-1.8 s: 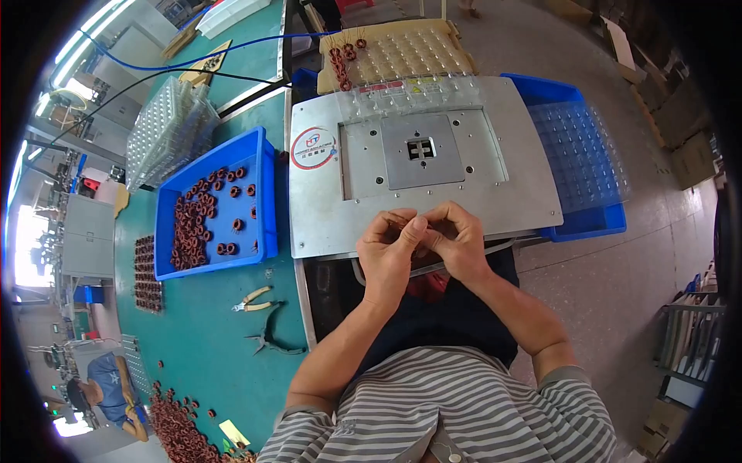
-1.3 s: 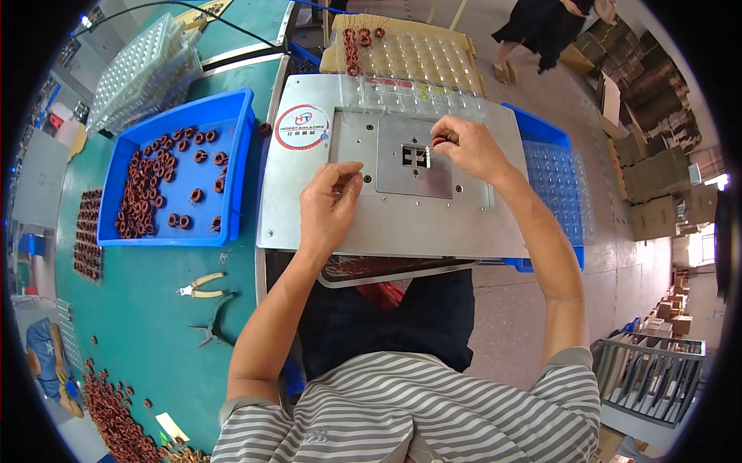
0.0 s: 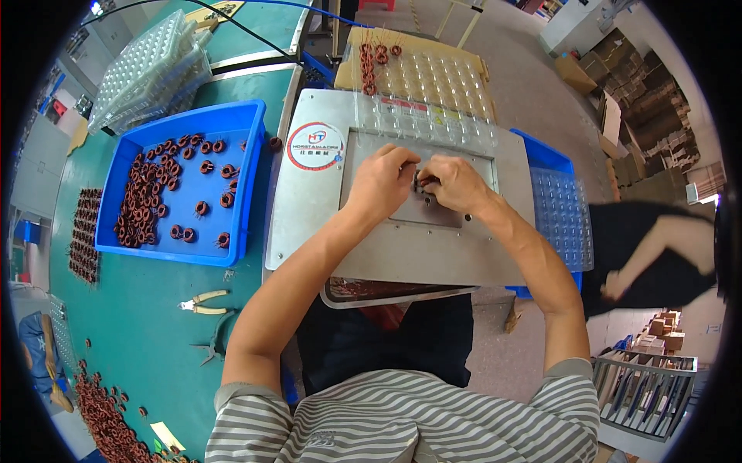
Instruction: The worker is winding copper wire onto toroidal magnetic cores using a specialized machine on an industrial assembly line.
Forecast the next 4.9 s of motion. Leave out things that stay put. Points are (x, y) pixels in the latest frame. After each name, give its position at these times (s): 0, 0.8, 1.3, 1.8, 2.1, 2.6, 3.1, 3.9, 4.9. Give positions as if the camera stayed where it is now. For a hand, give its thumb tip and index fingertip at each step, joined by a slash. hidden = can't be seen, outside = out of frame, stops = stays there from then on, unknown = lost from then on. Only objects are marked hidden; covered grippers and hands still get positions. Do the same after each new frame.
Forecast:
copper-wound toroidal coil: (427, 183) (420, 169) (399, 156) hidden hidden hidden hidden hidden hidden
copper-wound toroidal coil: (369, 89) (385, 78) (431, 153) (439, 162) (436, 159) (449, 165) (446, 170) (420, 183) (425, 184)
left hand: (410, 166)/(414, 159) (421, 163)/(419, 159) (431, 158)/(423, 145) (432, 156)/(425, 152) (429, 150)/(424, 149) (422, 138)/(431, 148) (401, 139)/(406, 147) (403, 144)/(407, 153) (419, 186)/(416, 179)
right hand: (428, 183)/(425, 177) (387, 64)/(388, 67) (422, 159)/(423, 143) (423, 164)/(430, 159) (420, 161)/(428, 157) (449, 161)/(448, 154) (445, 175)/(441, 166) (423, 188)/(421, 182) (413, 77)/(413, 75)

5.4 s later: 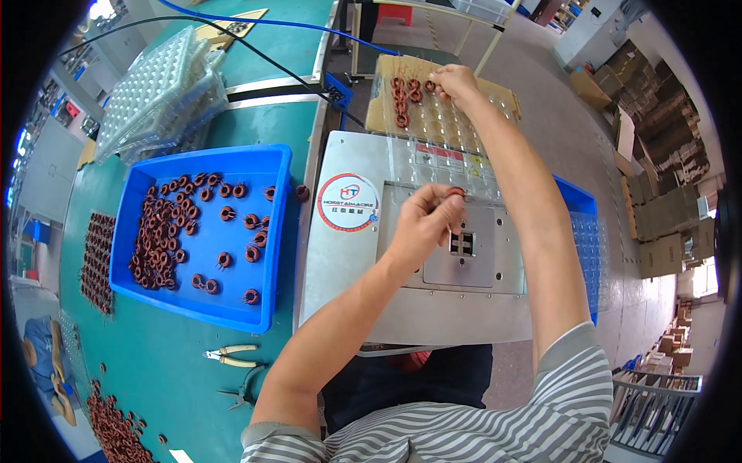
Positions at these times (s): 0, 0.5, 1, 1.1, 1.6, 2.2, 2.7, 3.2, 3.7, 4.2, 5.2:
copper-wound toroidal coil: (456, 194) (446, 202) (447, 207) (445, 209) (450, 210) (454, 210) (457, 217) (465, 221) hidden hidden hidden
copper-wound toroidal coil: (430, 86) (503, 153) (491, 230) (490, 229) (489, 235) (489, 234) (483, 246) (479, 248) (482, 249) hidden hidden
copper-wound toroidal coil: (301, 193) (301, 193) (301, 193) (301, 193) (301, 193) (301, 193) (301, 193) (301, 193) (301, 193) (316, 202) (434, 212)
left hand: (461, 201)/(462, 193) (462, 214)/(455, 189) (463, 221)/(456, 198) (464, 221)/(455, 196) (468, 224)/(460, 199) (468, 224)/(463, 202) (470, 235)/(464, 210) (476, 226)/(473, 213) (487, 267)/(481, 256) (497, 268)/(500, 250) (406, 197)/(426, 202)
right hand: (432, 74)/(433, 78) (502, 164)/(498, 159) (494, 251)/(494, 242) (493, 251)/(492, 243) (491, 256)/(489, 249) (490, 255)/(491, 246) (480, 266)/(478, 259) (482, 267)/(482, 259) (507, 241)/(502, 233) (327, 209)/(325, 200) (441, 224)/(440, 211)

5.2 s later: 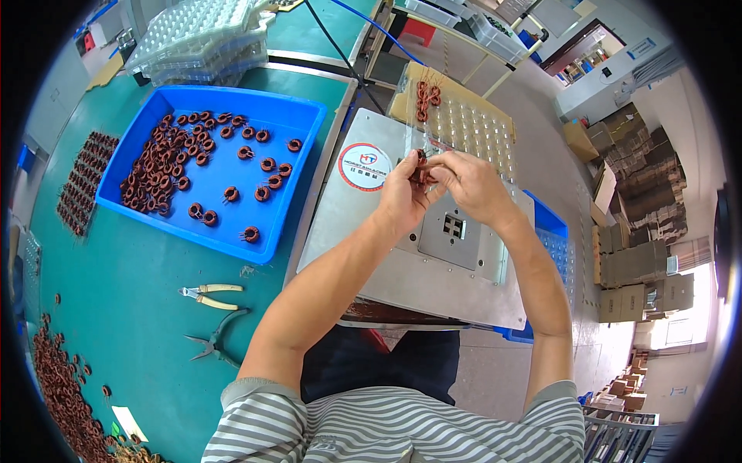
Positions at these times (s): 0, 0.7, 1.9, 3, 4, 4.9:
copper-wound toroidal coil: (425, 174) (361, 134) hidden hidden hidden hidden
copper-wound toroidal coil: (422, 116) (422, 113) (466, 214) (458, 231) (435, 176) hidden
copper-wound toroidal coil: (435, 101) (435, 101) (435, 101) (435, 101) (457, 171) (457, 200)
left hand: (408, 150)/(423, 157) (335, 113)/(357, 113) (394, 129)/(411, 129) (455, 231)/(457, 227) (463, 173)/(456, 166) (465, 192)/(463, 189)
right hand: (438, 161)/(437, 156) (418, 107)/(424, 109) (465, 220)/(466, 213) (471, 142)/(469, 138) (465, 168)/(467, 161) (454, 201)/(458, 197)

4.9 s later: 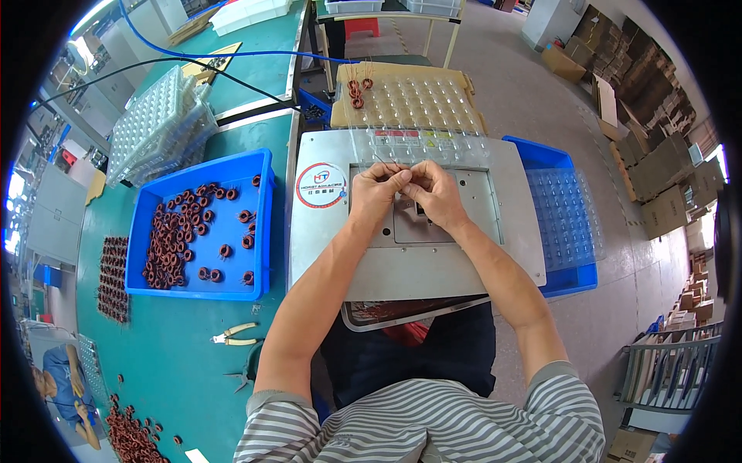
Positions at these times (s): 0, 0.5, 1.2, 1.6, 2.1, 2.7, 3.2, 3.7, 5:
copper-wound toroidal coil: (416, 179) (451, 172) (437, 187) (426, 199) (422, 204) (425, 200) (400, 158) (380, 147) hidden
copper-wound toroidal coil: (368, 83) (368, 83) (368, 83) (368, 83) (368, 83) (368, 83) (379, 76) (452, 178) (418, 207)
left hand: (407, 172)/(407, 169) (381, 155)/(389, 155) (386, 159)/(395, 165) (390, 162)/(398, 165) (403, 168)/(407, 172) (426, 205)/(421, 198) (398, 153)/(403, 160) (375, 146)/(381, 152) (373, 147)/(386, 158)
right hand: (403, 184)/(407, 179) (446, 176)/(446, 168) (434, 192)/(433, 186) (425, 204)/(424, 198) (425, 206)/(423, 201) (378, 88)/(380, 86) (375, 67)/(376, 71) (444, 185)/(446, 175) (419, 209)/(418, 205)

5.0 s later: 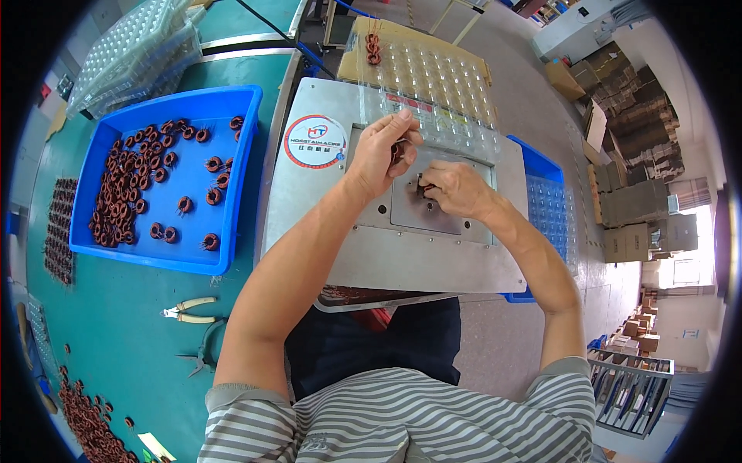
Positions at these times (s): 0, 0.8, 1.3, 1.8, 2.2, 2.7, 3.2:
copper-wound toroidal coil: (427, 188) (432, 185) (425, 136) hidden hidden hidden hidden
copper-wound toroidal coil: (373, 59) (371, 56) (409, 60) (459, 168) (434, 183) (425, 185) (437, 192)
left hand: (405, 110)/(414, 126) (428, 189)/(421, 183) (429, 132)/(430, 143) (403, 113)/(410, 124) (404, 116)/(410, 125) (419, 134)/(412, 153) (431, 191)/(428, 184)
right hand: (430, 191)/(429, 186) (366, 49)/(371, 55) (409, 51)/(407, 53) (455, 174)/(457, 165) (436, 188)/(431, 180) (431, 181)/(428, 175) (379, 38)/(381, 41)

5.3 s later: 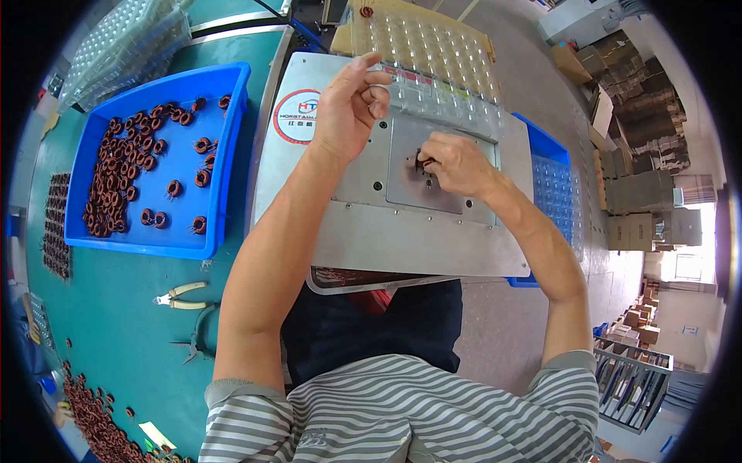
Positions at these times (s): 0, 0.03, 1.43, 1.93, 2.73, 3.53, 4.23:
copper-wound toroidal coil: (424, 163) (425, 163) (242, 49) hidden hidden hidden hidden
copper-wound toroidal coil: (366, 12) (366, 12) (420, 67) (426, 252) (447, 289) (494, 163) (448, 152)
left hand: (347, 60)/(374, 57) (359, 62)/(383, 61) (256, 58)/(279, 51) (427, 237)/(428, 234) (460, 285)/(452, 272) (409, 322)/(412, 314) (411, 327)/(416, 320)
right hand: (431, 166)/(430, 160) (431, 166)/(431, 160) (425, 49)/(421, 47) (429, 261)/(433, 244) (446, 286)/(451, 281) (490, 171)/(492, 160) (450, 159)/(450, 150)

